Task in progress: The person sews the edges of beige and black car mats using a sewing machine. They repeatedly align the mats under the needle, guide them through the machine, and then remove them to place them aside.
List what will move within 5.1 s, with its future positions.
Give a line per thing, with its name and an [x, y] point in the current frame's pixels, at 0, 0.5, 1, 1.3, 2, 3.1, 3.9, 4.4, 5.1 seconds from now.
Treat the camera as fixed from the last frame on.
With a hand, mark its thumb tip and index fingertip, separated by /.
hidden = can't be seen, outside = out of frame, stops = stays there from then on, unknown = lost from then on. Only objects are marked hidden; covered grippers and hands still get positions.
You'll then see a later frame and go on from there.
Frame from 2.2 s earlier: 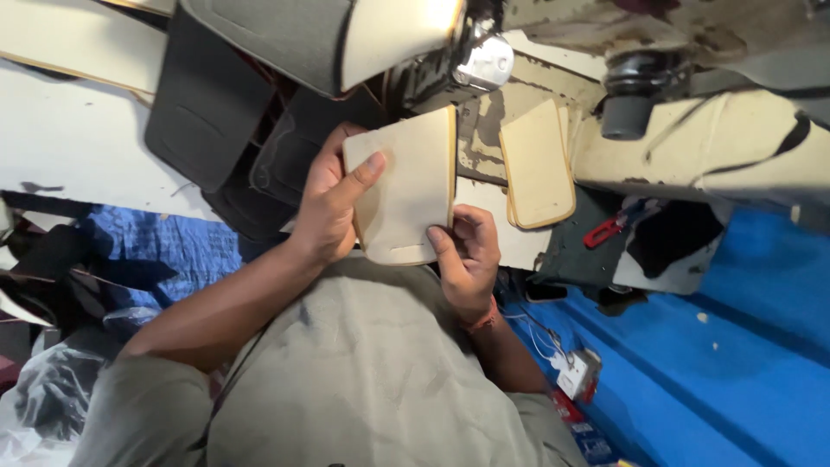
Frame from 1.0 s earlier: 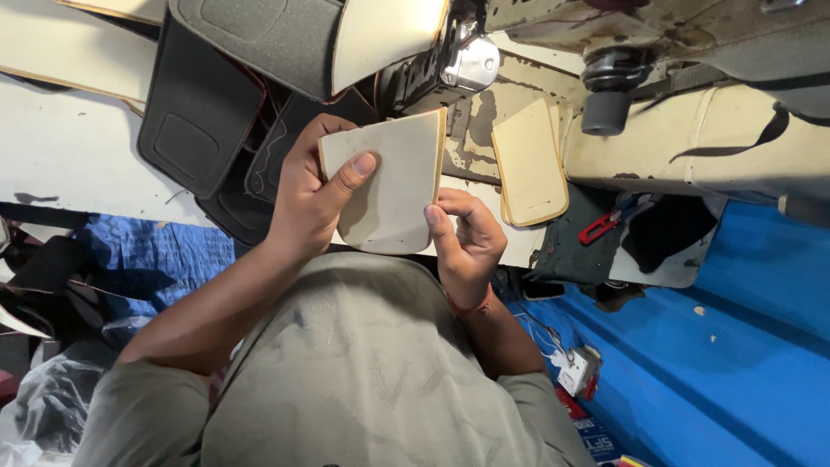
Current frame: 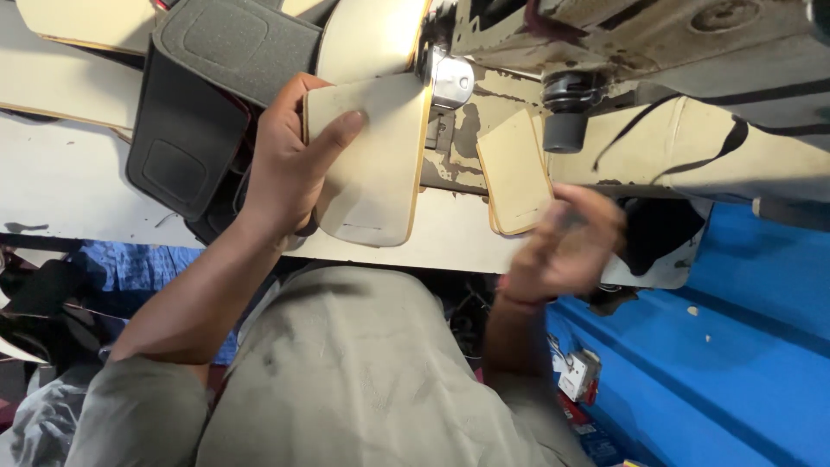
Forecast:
beige mat with black backing: [370, 158] [383, 157] [380, 142] [373, 136] [373, 132] [377, 82] [377, 36] [348, 33] [324, 87]
left hand: [358, 119]/[348, 98] [370, 110]/[358, 91] [365, 93]/[361, 75] [360, 144]/[351, 93] [362, 166]/[359, 122] [373, 142]/[383, 99] [372, 66]/[364, 30] [363, 61]/[357, 38] [368, 132]/[367, 114]
right hand: [551, 203]/[570, 193] [681, 203]/[740, 212] [426, 219]/[416, 196] [420, 216]/[407, 210] [416, 225]/[397, 218] [426, 179]/[403, 180] [420, 215]/[405, 214] [406, 220]/[396, 218] [403, 224]/[395, 222]

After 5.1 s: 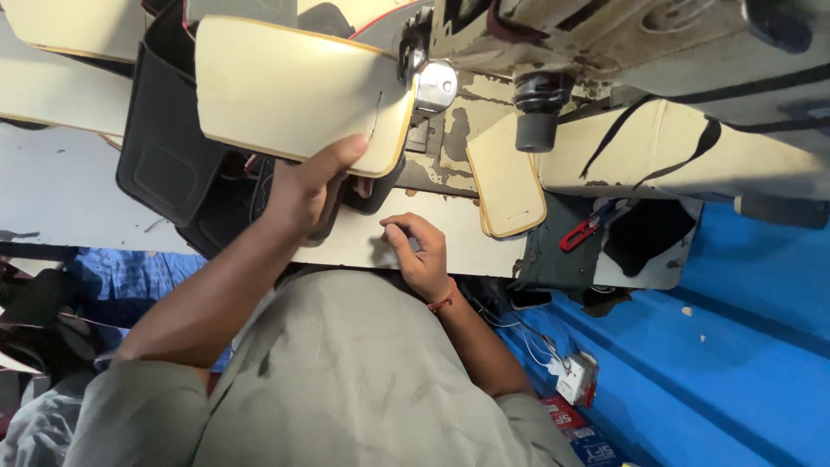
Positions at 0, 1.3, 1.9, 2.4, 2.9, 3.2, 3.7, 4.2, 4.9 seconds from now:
beige mat with black backing: [305, 93] [310, 50] [310, 75] [317, 111] [331, 125] [343, 136] [355, 108] [354, 128] [352, 125]
left hand: [350, 137]/[349, 119] [362, 89]/[384, 82] [361, 91]/[388, 101] [377, 116]/[413, 159] [384, 122]/[420, 135] [389, 127]/[425, 140] [340, 138]/[315, 101] [345, 124]/[306, 54] [352, 134]/[315, 47]
right hand: [392, 228]/[384, 226] [388, 227]/[385, 223] [386, 229]/[383, 224] [386, 233]/[389, 233] [383, 237]/[384, 224] [384, 239]/[384, 219] [386, 224]/[384, 216] [413, 214]/[406, 182] [415, 204]/[398, 176]

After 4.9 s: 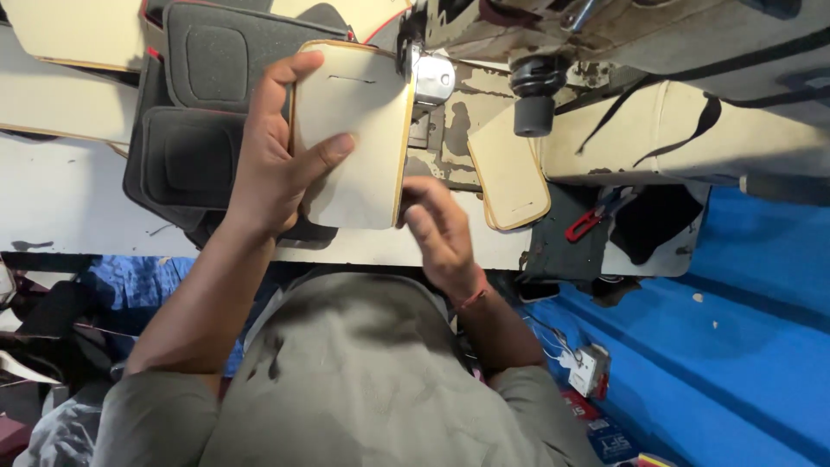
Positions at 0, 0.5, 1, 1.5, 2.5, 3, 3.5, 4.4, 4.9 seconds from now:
beige mat with black backing: [353, 135] [353, 136] [352, 125] [355, 102] [348, 54] [344, 45] [351, 22] [341, 33] [341, 33]
black mat: [651, 223] [651, 223] [651, 223] [651, 223] [651, 223] [651, 223] [651, 223] [673, 215] [717, 259]
left hand: [353, 144]/[315, 62] [352, 140]/[313, 63] [351, 174]/[293, 88] [358, 151]/[295, 69] [352, 69]/outside [347, 47]/outside [334, 67]/[307, 42] [387, 204]/[397, 185] [393, 213]/[400, 195]
right hand: [417, 210]/[400, 183] [402, 214]/[374, 206] [401, 210]/[379, 209] [409, 182]/[390, 195] [686, 207]/[713, 193] [710, 187]/[756, 179] [663, 181]/[718, 175] [647, 212]/[690, 223] [702, 282]/[743, 287]

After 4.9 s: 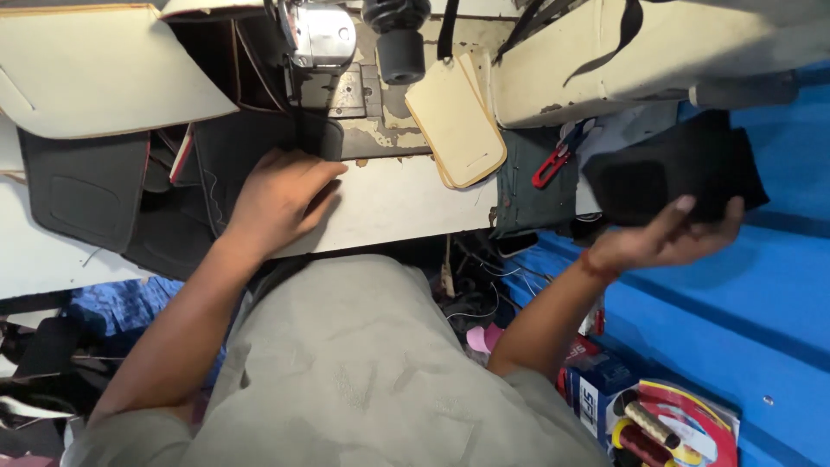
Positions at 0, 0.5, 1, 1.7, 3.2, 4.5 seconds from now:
black mat: [672, 173] [389, 171] [396, 169] [398, 178] [377, 188] [338, 166]
black mat: [746, 162] [334, 143] [332, 150] [325, 154] hidden [579, 138]
left hand: [337, 191]/[339, 170] [356, 177]/[367, 144] [330, 157]/[353, 164] [337, 151]/[340, 129] [355, 176]/[367, 153] [322, 160]/[328, 132]
right hand: [682, 195]/[727, 191] [416, 177]/[451, 133] [435, 175]/[440, 146] [438, 169]/[437, 153] [434, 171]/[435, 159] [440, 139]/[484, 88]

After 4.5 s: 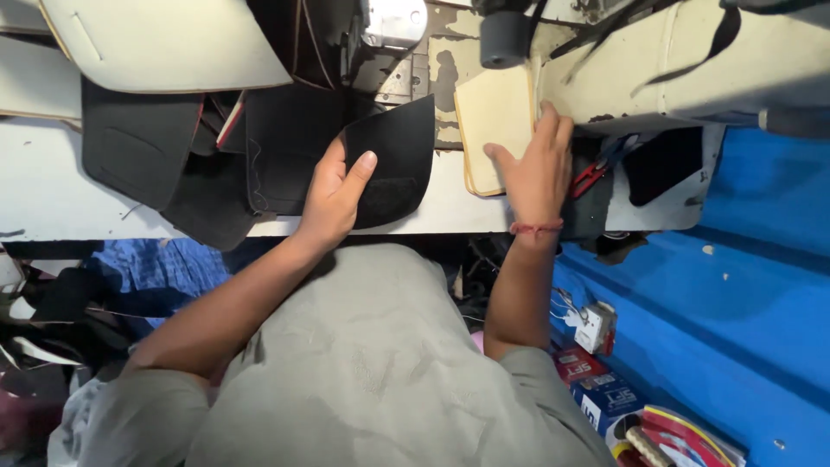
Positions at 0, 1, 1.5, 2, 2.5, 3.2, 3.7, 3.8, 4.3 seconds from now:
beige mat with yellow edging: [497, 127] [381, 169] [369, 166] [358, 161] [323, 151] [313, 134] [325, 123] stops
left hand: [372, 155]/[381, 128] [342, 142]/[373, 126] [346, 155]/[358, 128] [341, 156]/[349, 131] [308, 134]/[313, 104] [299, 110]/[299, 79] [307, 100]/[310, 68] [308, 100]/[311, 67] [304, 91]/[312, 57]
right hand: [483, 152]/[537, 109] [423, 182]/[436, 165] [416, 188]/[427, 175] [414, 183]/[434, 157] [394, 154]/[384, 157] [393, 139]/[389, 130] [693, 142]/[757, 138] [688, 145]/[753, 140] [395, 201]/[390, 176]

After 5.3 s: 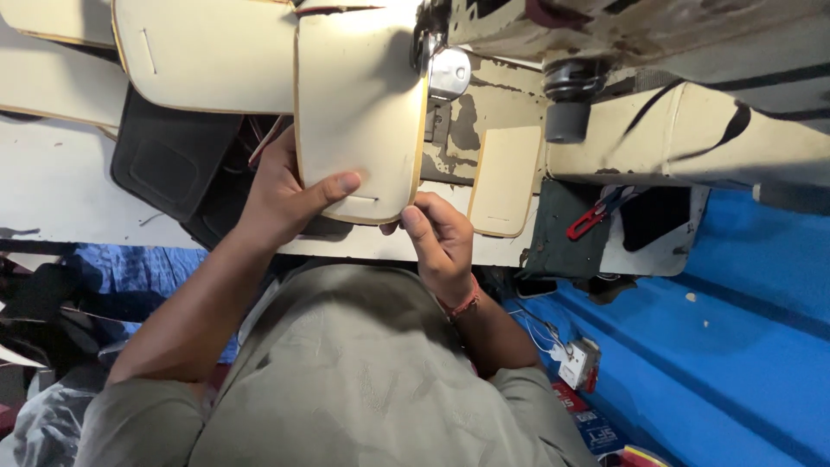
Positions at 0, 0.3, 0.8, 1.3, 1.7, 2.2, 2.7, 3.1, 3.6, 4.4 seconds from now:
beige mat with yellow edging: [361, 114] [356, 94] [352, 71] [352, 48] [343, 34] [324, 42] [307, 66] [309, 75] [306, 46] [302, 34]
left hand: [352, 174]/[346, 124] [352, 158]/[343, 102] [352, 118]/[349, 68] [348, 73]/[348, 29] [338, 41]/[334, 2] [332, 58]/[312, 32] [352, 124]/[360, 118] [367, 113]/[367, 108] [377, 88]/[373, 79] [352, 69]/[371, 71]
right hand: [409, 212]/[389, 210] [409, 195]/[389, 195] [413, 161]/[393, 167] [415, 122]/[393, 128] [409, 157]/[390, 160] [400, 183]/[387, 192] [392, 194]/[383, 200] [390, 195]/[381, 199] [392, 198]/[385, 201] [391, 211]/[388, 212]

